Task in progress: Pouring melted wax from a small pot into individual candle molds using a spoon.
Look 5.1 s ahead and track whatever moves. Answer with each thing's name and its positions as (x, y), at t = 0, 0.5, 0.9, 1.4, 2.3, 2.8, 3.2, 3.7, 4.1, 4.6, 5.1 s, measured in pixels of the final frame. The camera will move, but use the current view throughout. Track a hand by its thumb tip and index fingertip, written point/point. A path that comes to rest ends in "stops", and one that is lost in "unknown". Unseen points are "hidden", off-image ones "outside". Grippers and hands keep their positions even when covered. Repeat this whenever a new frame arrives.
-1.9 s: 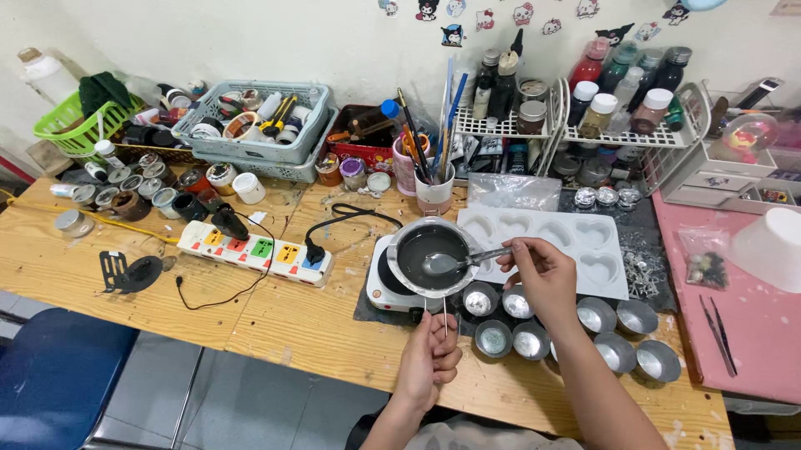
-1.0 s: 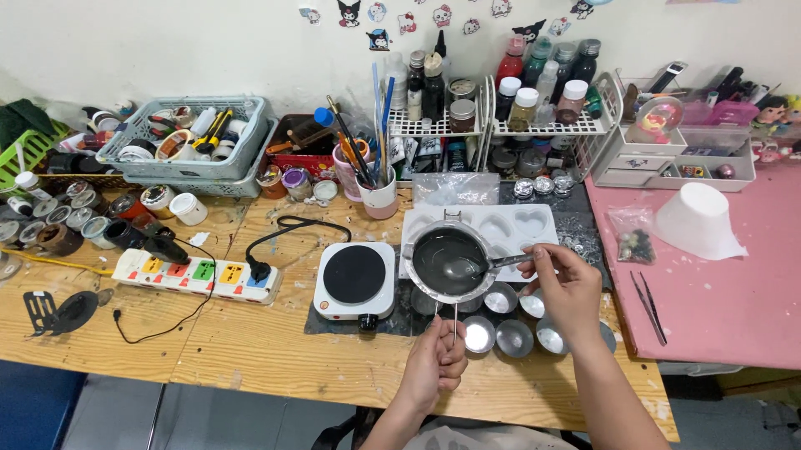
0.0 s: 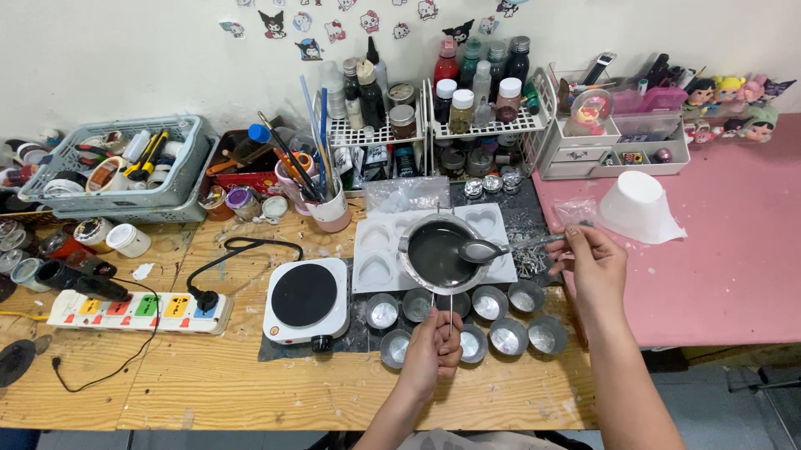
small metal melting pot with wire handle: (442, 256) (432, 252) (427, 251) (435, 253) (440, 251) (428, 250) (425, 249) (430, 248) (445, 242) (449, 235) (440, 233)
metal spoon: (511, 247) (540, 242) (532, 242) (488, 236) (491, 244) (529, 236) (530, 240) (535, 223) (488, 231) (488, 234) (510, 213)
left hand: (432, 306)/(458, 327) (424, 300)/(450, 319) (420, 300)/(445, 317) (427, 302)/(453, 321) (431, 301)/(456, 321) (420, 299)/(445, 317) (418, 297)/(443, 315) (422, 296)/(447, 313) (437, 289)/(460, 308) (442, 282)/(464, 301) (434, 278)/(457, 296)
right hand: (571, 229)/(560, 232) (594, 230)/(581, 229) (562, 241)/(558, 234) (532, 233)/(523, 228) (541, 220)/(530, 223) (584, 217)/(574, 221) (564, 234)/(557, 231) (593, 217)/(583, 216) (528, 221)/(521, 220) (538, 207)/(527, 211) (562, 191)/(552, 197)

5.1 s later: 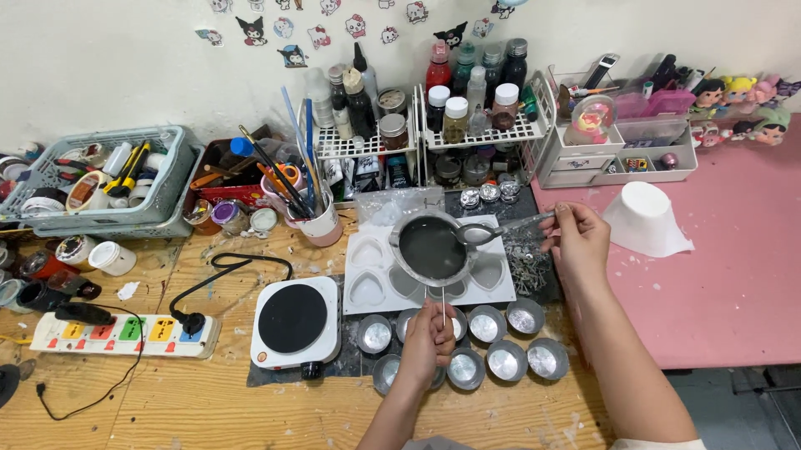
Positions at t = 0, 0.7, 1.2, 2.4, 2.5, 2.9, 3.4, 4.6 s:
small metal melting pot with wire handle: (432, 250) (425, 251) (433, 253) (409, 253) (407, 254) (405, 258) (402, 260) (389, 258)
metal spoon: (506, 228) (520, 220) (478, 245) (523, 220) (521, 220) (504, 218) (443, 254) (480, 229)
left hand: (426, 298)/(450, 317) (419, 300)/(444, 319) (426, 301)/(450, 321) (404, 305)/(429, 322) (403, 305)/(428, 322) (400, 309)/(425, 327) (398, 311)/(425, 329) (386, 310)/(411, 326)
right hand: (560, 205)/(549, 210) (549, 216)/(545, 213) (509, 235)/(503, 233) (559, 210)/(552, 210) (553, 214)/(549, 211) (562, 211)/(552, 210) (484, 233)/(474, 234) (530, 206)/(519, 210)

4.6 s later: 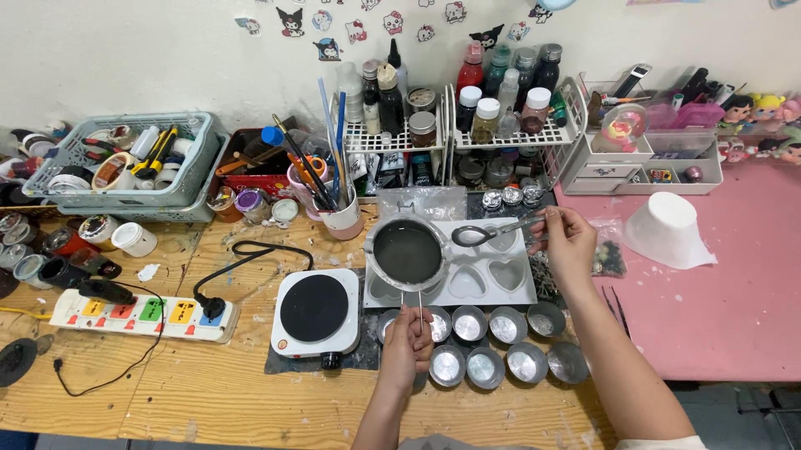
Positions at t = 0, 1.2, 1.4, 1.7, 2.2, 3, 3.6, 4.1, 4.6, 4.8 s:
small metal melting pot with wire handle: (408, 254) (417, 255) (417, 255) (419, 255) (404, 252) (404, 254) (413, 260) (420, 271) (412, 266) (406, 267)
metal spoon: (499, 230) (465, 243) (459, 251) (458, 255) (493, 229) (504, 225) (475, 251) (460, 277) (484, 264) (496, 263)
left hand: (403, 305)/(427, 322) (411, 307)/(436, 325) (412, 306)/(436, 325) (413, 306)/(437, 325) (399, 303)/(424, 320) (399, 305)/(423, 323) (408, 314)/(434, 331) (411, 325)/(437, 345) (404, 321)/(429, 339) (399, 320)/(424, 336)
right hand: (551, 210)/(539, 213) (503, 234)/(495, 233) (496, 233)/(488, 235) (505, 226)/(495, 230) (547, 205)/(537, 208) (539, 218)/(531, 216) (515, 248)/(507, 244) (505, 254)/(495, 257) (538, 240)/(526, 243) (552, 240)/(541, 243)

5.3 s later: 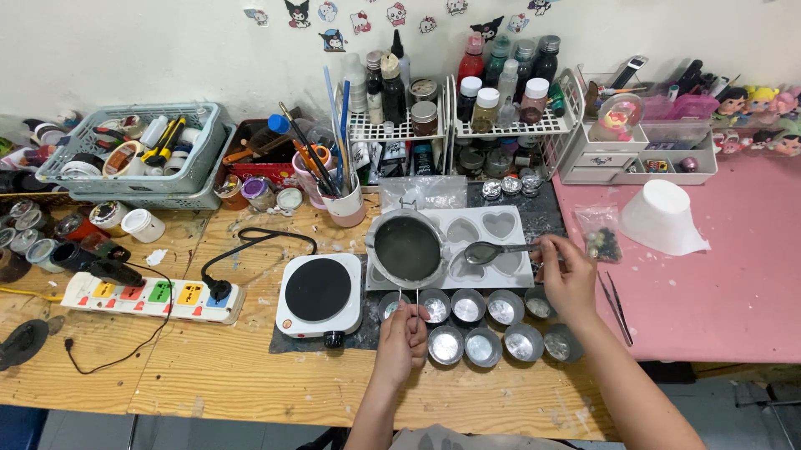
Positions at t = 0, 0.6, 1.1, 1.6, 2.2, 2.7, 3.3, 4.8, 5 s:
small metal melting pot with wire handle: (407, 250) (417, 253) (427, 254) (416, 252) (404, 249) (402, 251) (391, 253) (362, 252) (363, 251)
metal spoon: (507, 249) (483, 242) (466, 261) (483, 253) (506, 252) (502, 247) (432, 246) (465, 242) (462, 241)
left hand: (399, 302)/(425, 319) (409, 305)/(432, 323) (416, 306)/(440, 326) (407, 304)/(431, 322) (396, 301)/(422, 318) (393, 304)/(421, 321) (382, 306)/(409, 324) (360, 307)/(387, 321) (360, 308)/(389, 321)
right hand: (544, 245)/(537, 242) (530, 246)/(520, 240) (510, 243)/(500, 245) (536, 230)/(525, 232) (550, 239)/(539, 240) (542, 246)/(535, 242) (469, 233)/(463, 232) (503, 220)/(494, 222) (491, 230)/(484, 230)

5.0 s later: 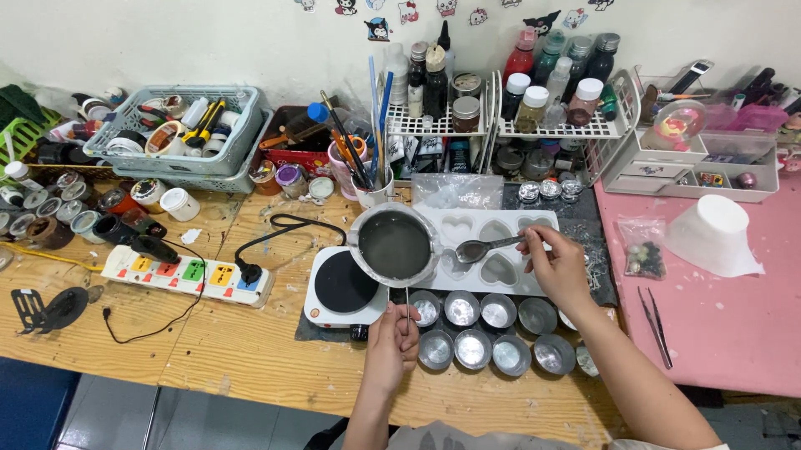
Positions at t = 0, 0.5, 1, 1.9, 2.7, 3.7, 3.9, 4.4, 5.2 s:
small metal melting pot with wire handle: (394, 246) (405, 250) (418, 251) (398, 250) (402, 249) (418, 235) (416, 235) (403, 235) (407, 238)
metal spoon: (496, 244) (487, 227) (457, 251) (487, 237) (496, 237) (459, 237) (466, 228) (492, 213) (484, 207)
left hand: (388, 304)/(415, 319) (398, 305)/(424, 322) (409, 306)/(434, 324) (394, 307)/(420, 324) (395, 304)/(421, 322) (415, 289)/(438, 307) (413, 287)/(436, 305) (403, 288)/(426, 303) (406, 291)/(429, 307)
right hand: (528, 235)/(520, 234) (545, 224)/(533, 221) (496, 233)/(484, 235) (542, 210)/(529, 214) (529, 233)/(523, 230) (506, 209)/(495, 216) (515, 199)/(504, 205) (542, 190)/(531, 195) (538, 201)/(528, 198)

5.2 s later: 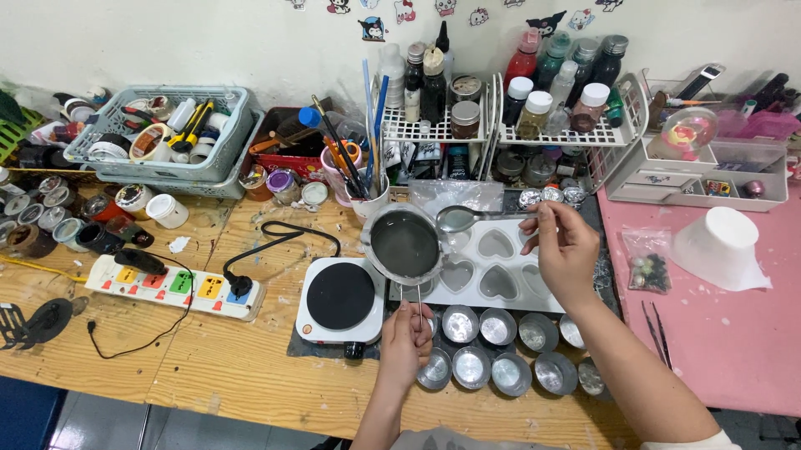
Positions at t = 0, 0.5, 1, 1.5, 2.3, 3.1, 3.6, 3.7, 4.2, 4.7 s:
small metal melting pot with wire handle: (404, 246) (413, 246) (414, 247) (406, 248) (395, 261) (373, 276) (366, 277) (362, 277) (354, 274) (354, 275)
metal spoon: (484, 216) (452, 251) (467, 231) (496, 217) (471, 225) (412, 276) (429, 254) (435, 250) (456, 250) (449, 250)
left hand: (403, 302)/(427, 318) (410, 302)/(434, 318) (411, 301)/(433, 319) (405, 302)/(430, 319) (390, 320)/(417, 336) (373, 337)/(401, 354) (367, 336)/(394, 351) (364, 335)/(392, 351) (358, 336)/(386, 350) (359, 336)/(385, 350)
right hand: (541, 212)/(531, 208) (491, 227)/(480, 230) (518, 202)/(506, 209) (545, 194)/(535, 196) (533, 214)/(521, 213) (456, 242)/(446, 246) (478, 221)/(467, 227) (485, 218)/(474, 225) (500, 228)/(490, 230) (484, 242)/(476, 237)

